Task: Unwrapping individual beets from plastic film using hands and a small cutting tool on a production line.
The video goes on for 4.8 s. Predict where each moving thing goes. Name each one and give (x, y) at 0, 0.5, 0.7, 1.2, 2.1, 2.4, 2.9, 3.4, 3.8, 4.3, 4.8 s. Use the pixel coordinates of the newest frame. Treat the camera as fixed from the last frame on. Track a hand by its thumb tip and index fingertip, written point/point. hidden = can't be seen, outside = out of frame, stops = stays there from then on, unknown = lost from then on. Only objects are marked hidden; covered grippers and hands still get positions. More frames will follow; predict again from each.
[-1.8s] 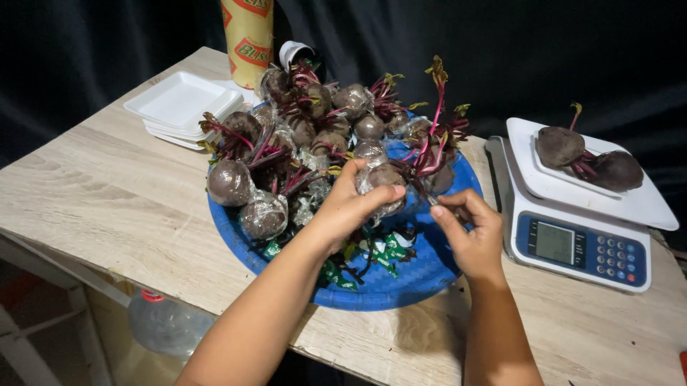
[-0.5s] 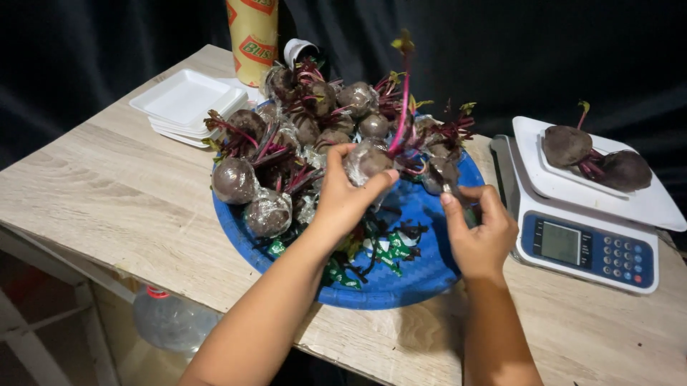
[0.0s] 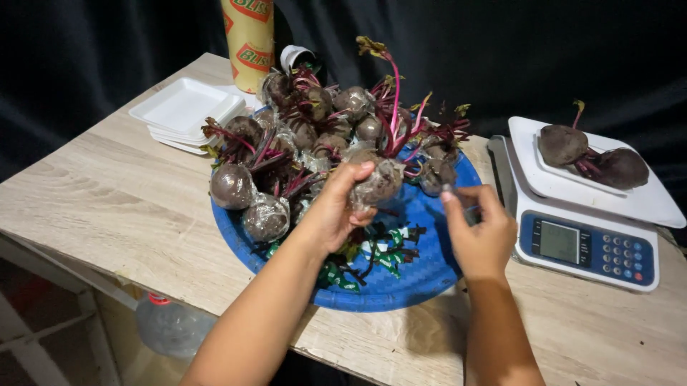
film-wrapped beet with long pink stems: (376, 182) (372, 174) (374, 176) (373, 178) (369, 175) (380, 193) (361, 178) (363, 164) (433, 217) (280, 212) (305, 241)
green-handled utility knife: (455, 197) (431, 204) (437, 209) (458, 196) (480, 192) (474, 196) (471, 204) (504, 292) (482, 336) (480, 327) (485, 320)
left hand: (373, 161)/(368, 170) (403, 194)/(363, 152) (402, 198)/(367, 152) (391, 205)/(367, 155) (393, 198)/(359, 153) (377, 166)/(385, 185) (347, 149)/(400, 172) (364, 165)/(344, 149) (441, 264)/(421, 196) (297, 254)/(263, 209) (300, 281)/(272, 219)
right hand: (446, 197)/(458, 195) (420, 200)/(428, 197) (418, 201)/(436, 196) (451, 192)/(463, 188) (469, 192)/(491, 181) (467, 196)/(480, 188) (457, 196)/(474, 186) (491, 285)/(511, 280) (473, 332)/(490, 323) (476, 333)/(490, 322) (483, 331)/(498, 319)

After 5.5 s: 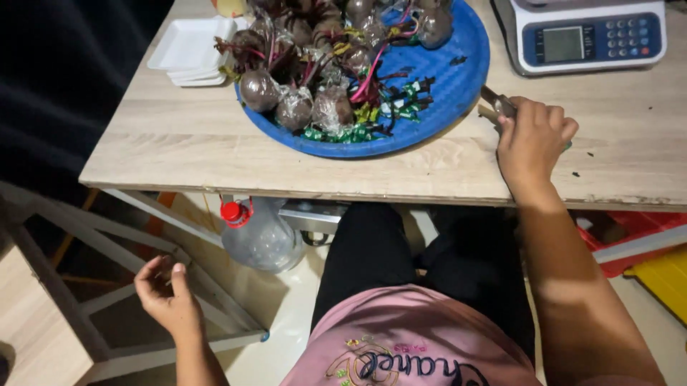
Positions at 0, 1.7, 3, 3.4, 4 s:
green-handled utility knife: (505, 108) (525, 106) stops
left hand: (174, 268)/(158, 263) (231, 235)/(210, 226) (352, 108)/(337, 58) (334, 87)/(325, 38) (313, 75)/(300, 41)

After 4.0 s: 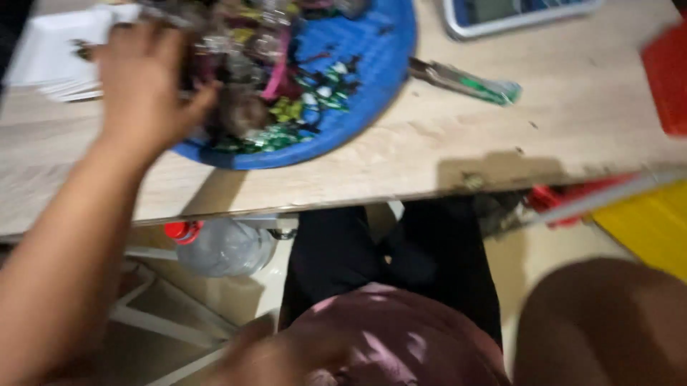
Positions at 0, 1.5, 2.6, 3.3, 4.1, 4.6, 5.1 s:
film-wrapped beet with long pink stems: (243, 112) (188, 62) (255, 23) (253, 21) (264, 10) (265, 6) (264, 4)
left hand: (213, 88)/(184, 47) (232, 93)/(181, 23) (283, 48)/outside (246, 20)/(244, 6) (253, 27)/(237, 11) (267, 38)/(256, 36) (278, 61)/(258, 41)
right hand: (148, 238)/(129, 96) (373, 234)/(360, 206) (307, 32)/(307, 28) (295, 38)/(286, 21) (293, 44)/(304, 10) (288, 50)/(302, 15) (283, 50)/(291, 29)

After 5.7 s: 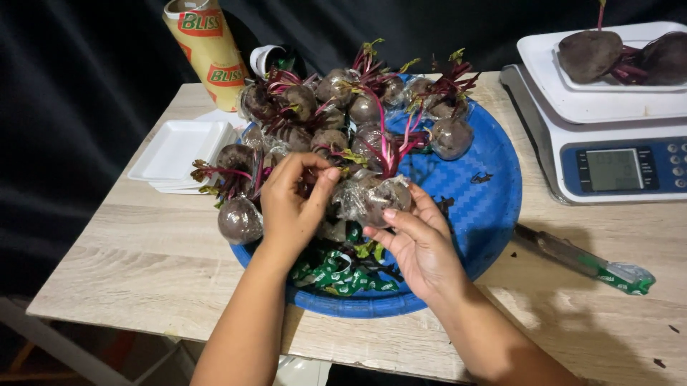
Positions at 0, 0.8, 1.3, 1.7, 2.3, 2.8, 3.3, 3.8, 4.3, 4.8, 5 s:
film-wrapped beet with long pink stems: (385, 200) (386, 195) (387, 197) (394, 191) (376, 211) (348, 238) (350, 229) stops
green-handled utility knife: (585, 262) (585, 262) (585, 262) (585, 262) (585, 262) (585, 262) (585, 262) (585, 262) (585, 262) (585, 262) (571, 264)
film-wrapped beet with green tape: (451, 137) (451, 137) (451, 137) (451, 137) (451, 137) (451, 137) (441, 133) (458, 149) (487, 178) (452, 223) (441, 225)
left hand: (336, 169)/(328, 168) (322, 171)/(306, 153) (278, 155)/(280, 144) (369, 203)/(355, 177) (227, 173)/(222, 166) (205, 209)/(192, 187) (216, 207)/(210, 184) (211, 211)/(205, 189) (395, 220)/(393, 157) (433, 242)/(441, 196) (429, 238)/(446, 205)
right hand: (383, 212)/(393, 181) (393, 209)/(400, 173) (395, 213)/(400, 172) (399, 210)/(412, 171) (375, 229)/(396, 176) (343, 262)/(346, 196) (437, 163)/(428, 116) (441, 181)/(450, 133) (494, 190)/(497, 139) (545, 218)/(542, 184) (565, 289)/(550, 251)

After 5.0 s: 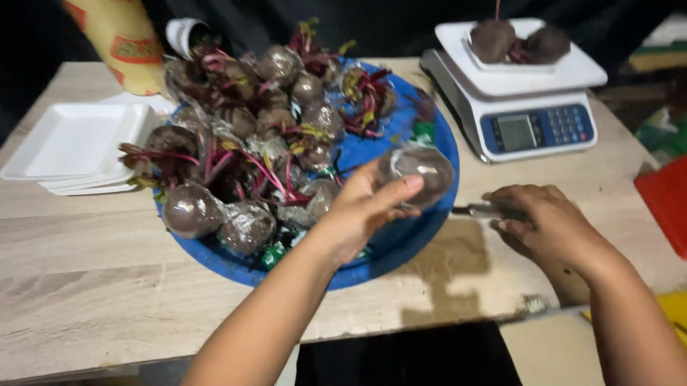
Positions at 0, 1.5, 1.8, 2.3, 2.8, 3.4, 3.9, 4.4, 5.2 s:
green-handled utility knife: (496, 212) (436, 185) (442, 199) (421, 221) (417, 217) (396, 179) (399, 171) stops
film-wrapped beet with green tape: (416, 177) (383, 164) (383, 161) (374, 170) (370, 172) (372, 172) (375, 170) (373, 171) (386, 172)
left hand: (418, 183)/(419, 159) (384, 167)/(367, 136) (379, 145)/(390, 148) (360, 144)/(377, 158) (349, 139)/(383, 171) (354, 139)/(377, 173) (354, 139)/(380, 175) (355, 137)/(382, 174) (372, 145)/(393, 174)
right hand: (505, 225)/(489, 198) (452, 145)/(423, 133) (459, 144)/(418, 138) (419, 169)/(393, 147) (421, 170)/(393, 151) (417, 178)/(397, 149) (420, 172)/(410, 136) (424, 178)/(396, 145) (428, 172)/(402, 142)

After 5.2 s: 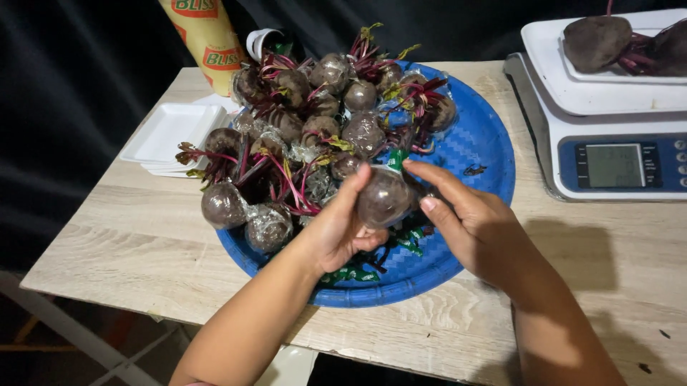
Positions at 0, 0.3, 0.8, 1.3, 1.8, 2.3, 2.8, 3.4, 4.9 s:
green-handled utility knife: (424, 193) (428, 186) (431, 192) (427, 189) (432, 193) (431, 189) (446, 172) (433, 194) (459, 244)
left hand: (366, 168)/(397, 199) (388, 192)/(395, 185) (383, 186)/(393, 182) (387, 190)/(391, 182) (385, 189)/(393, 180) (394, 197)/(394, 186) (386, 199)/(390, 185) (398, 201)/(387, 178) (410, 217)/(377, 170)
right hand: (426, 204)/(406, 167) (433, 196)/(414, 159) (432, 201)/(410, 166) (429, 199)/(409, 166) (432, 203)/(407, 164) (432, 200)/(411, 168) (450, 182)/(431, 148) (434, 201)/(408, 166) (437, 196)/(409, 167)

